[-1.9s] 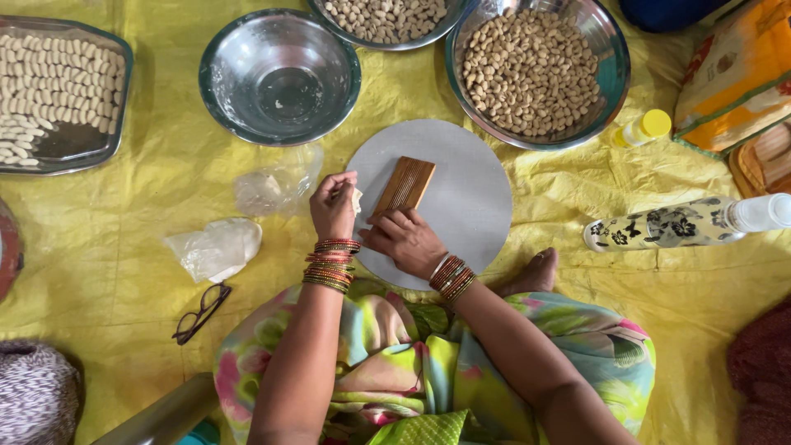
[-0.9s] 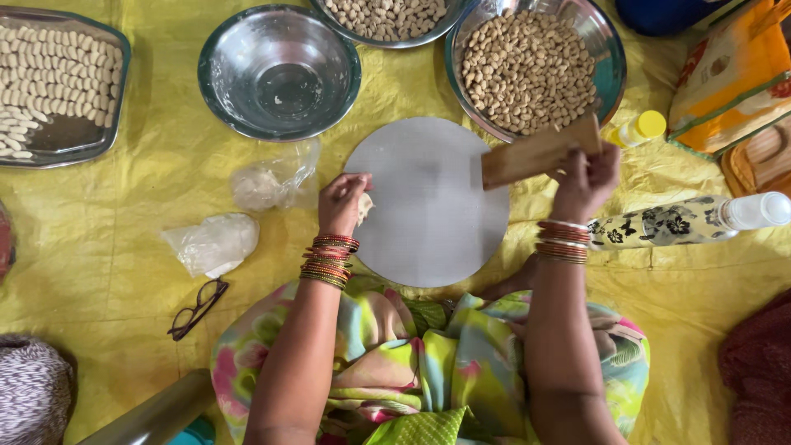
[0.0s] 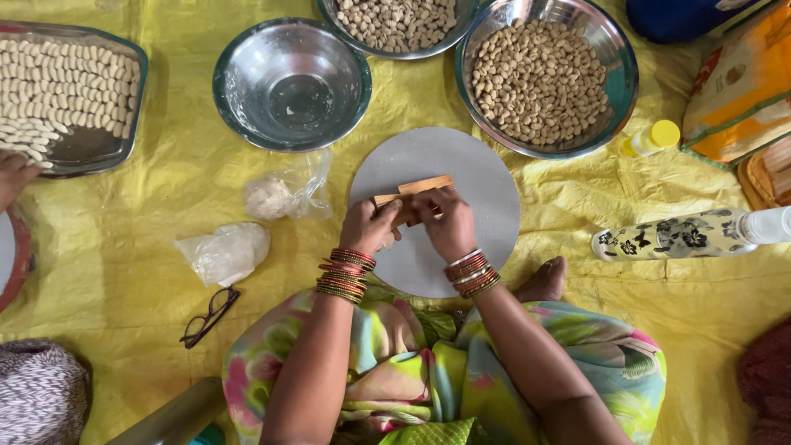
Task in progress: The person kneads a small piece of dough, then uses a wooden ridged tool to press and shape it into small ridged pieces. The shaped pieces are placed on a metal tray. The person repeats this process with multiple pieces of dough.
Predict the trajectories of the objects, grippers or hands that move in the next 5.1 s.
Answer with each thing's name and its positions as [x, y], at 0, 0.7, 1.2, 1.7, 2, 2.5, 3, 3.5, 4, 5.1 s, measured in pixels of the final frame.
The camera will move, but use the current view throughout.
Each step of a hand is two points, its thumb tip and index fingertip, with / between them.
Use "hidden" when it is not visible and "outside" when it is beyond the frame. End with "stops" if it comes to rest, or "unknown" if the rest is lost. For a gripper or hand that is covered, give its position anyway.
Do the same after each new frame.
right hand: [429, 206]/[425, 199] [448, 192]/[450, 191] [447, 194]/[451, 193] [430, 198]/[438, 198] [422, 202]/[431, 205] [430, 193]/[437, 198] [444, 186]/[452, 191] [444, 187]/[452, 191] [440, 189]/[450, 192] [421, 200]/[431, 203]

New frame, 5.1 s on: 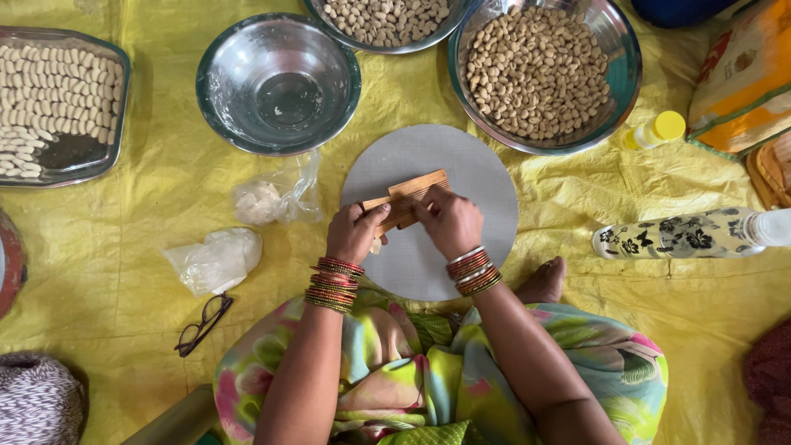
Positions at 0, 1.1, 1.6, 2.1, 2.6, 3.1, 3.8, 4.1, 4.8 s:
right hand: [418, 203]/[429, 207] [420, 201]/[429, 204] [452, 196]/[450, 190] [452, 201]/[442, 195] [418, 213]/[408, 207] [454, 198]/[445, 190] [449, 202]/[441, 196] stops

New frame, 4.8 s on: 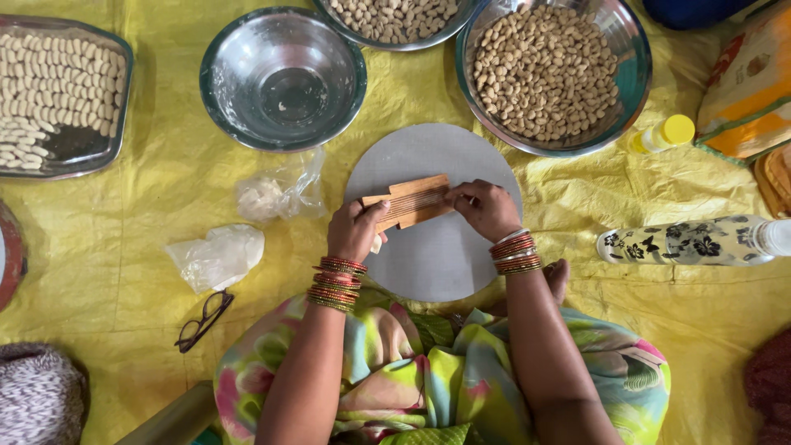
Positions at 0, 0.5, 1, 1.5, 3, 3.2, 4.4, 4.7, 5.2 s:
wooden ridged board: [409, 203] [409, 203] [409, 202] [407, 201] [409, 196] [410, 198] [405, 200] [404, 194] [391, 145]
left hand: [386, 200]/[386, 212] [386, 201]/[386, 216] [386, 201]/[385, 213] [386, 200]/[384, 214] [389, 201]/[386, 213] [388, 201]/[385, 215] [384, 202]/[384, 212] [387, 198]/[384, 209] [385, 190]/[372, 186]
right hand: [453, 202]/[446, 196] [452, 205]/[444, 198] [452, 201]/[444, 196] [423, 209]/[417, 205] [410, 215]/[403, 204] [434, 199]/[424, 191] [454, 190]/[448, 187] [455, 184]/[457, 175] [475, 176]/[473, 168]

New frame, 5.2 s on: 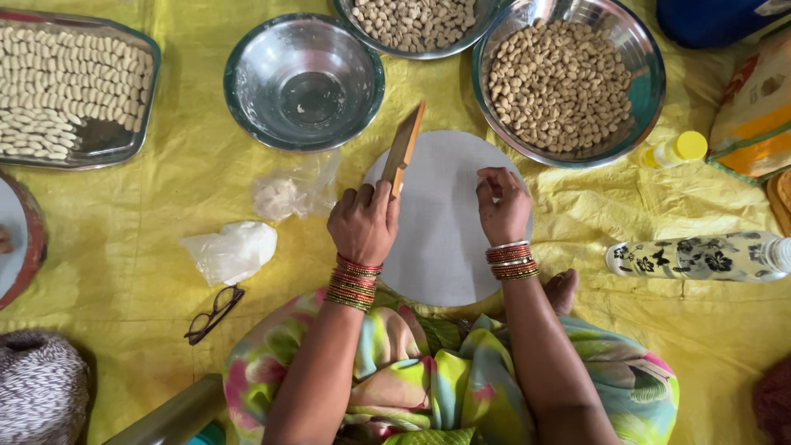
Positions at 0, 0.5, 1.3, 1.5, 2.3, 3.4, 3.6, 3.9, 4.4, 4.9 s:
wooden ridged board: [403, 148] [407, 156] [427, 205] [434, 201] [425, 202] [425, 202] [428, 206] [427, 207] [427, 208] [425, 214]
lump of dough: hidden hidden [382, 228] [391, 224] [416, 234] [386, 248] hidden hidden hidden hidden
left hand: [395, 192]/[383, 187] [389, 200]/[382, 187] [386, 192]/[383, 209] [380, 184]/[399, 195] [420, 203]/[425, 199] [417, 210]/[396, 211] [411, 225]/[387, 207] [394, 236]/[367, 209] [394, 238]/[377, 209] [393, 229]/[373, 211]
right hand: [484, 182]/[483, 174] [486, 180]/[485, 171] [465, 191]/[463, 174] [415, 236]/[406, 201] [429, 208]/[423, 201] [477, 186]/[477, 180] [483, 183]/[479, 182] [484, 181]/[476, 186] [487, 183]/[482, 180] [477, 190]/[469, 184]

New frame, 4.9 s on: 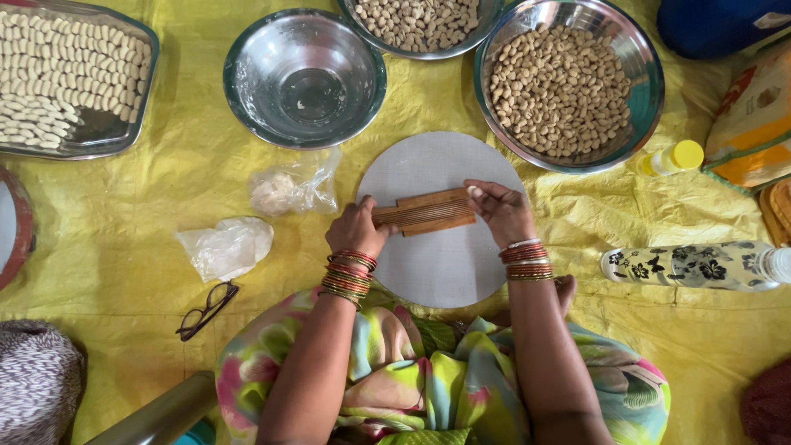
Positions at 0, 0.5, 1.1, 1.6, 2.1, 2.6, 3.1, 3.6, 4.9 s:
lump of dough: hidden hidden [400, 242] [393, 229] [381, 233] hidden hidden hidden hidden
small dough piece: [475, 192] [414, 210] [419, 214] [465, 187] [473, 189] [471, 191] [460, 198] [456, 198] [446, 212]
left hand: [394, 226]/[374, 207] [416, 210]/[417, 221] [418, 214]/[418, 218] [401, 211]/[399, 200] [385, 209]/[395, 201] [405, 215]/[388, 208] [399, 239]/[381, 207] [417, 206]/[407, 225] [413, 209]/[403, 225]
right hand: [480, 189]/[472, 183] [421, 217]/[417, 206] [424, 221]/[424, 208] [466, 191]/[463, 180] [475, 187]/[471, 187] [470, 189]/[467, 186] [462, 196]/[461, 193] [459, 200]/[454, 196] [450, 211]/[450, 206]

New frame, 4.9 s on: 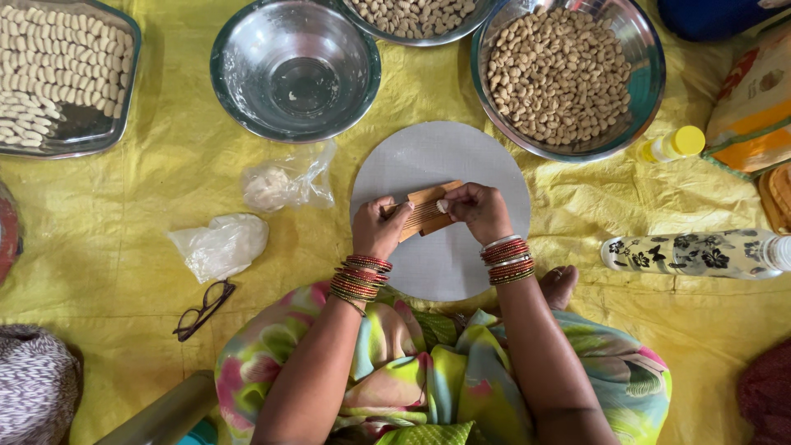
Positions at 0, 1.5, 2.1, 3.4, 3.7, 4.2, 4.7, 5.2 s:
small dough piece: [442, 205] [448, 204] [476, 179] [436, 202] [426, 207] [431, 202] [439, 200] [447, 197]
left hand: [410, 203]/[400, 220] [405, 202]/[384, 224] [404, 201]/[388, 221] [406, 200]/[395, 217] [406, 199]/[393, 214] [405, 199]/[390, 214] stops
right hand: [447, 205]/[447, 200] [448, 209]/[443, 193] [474, 176]/[462, 184] [442, 203]/[435, 194] [427, 209]/[426, 201] [431, 204]/[432, 195] [441, 201]/[441, 193] [455, 199]/[454, 194]

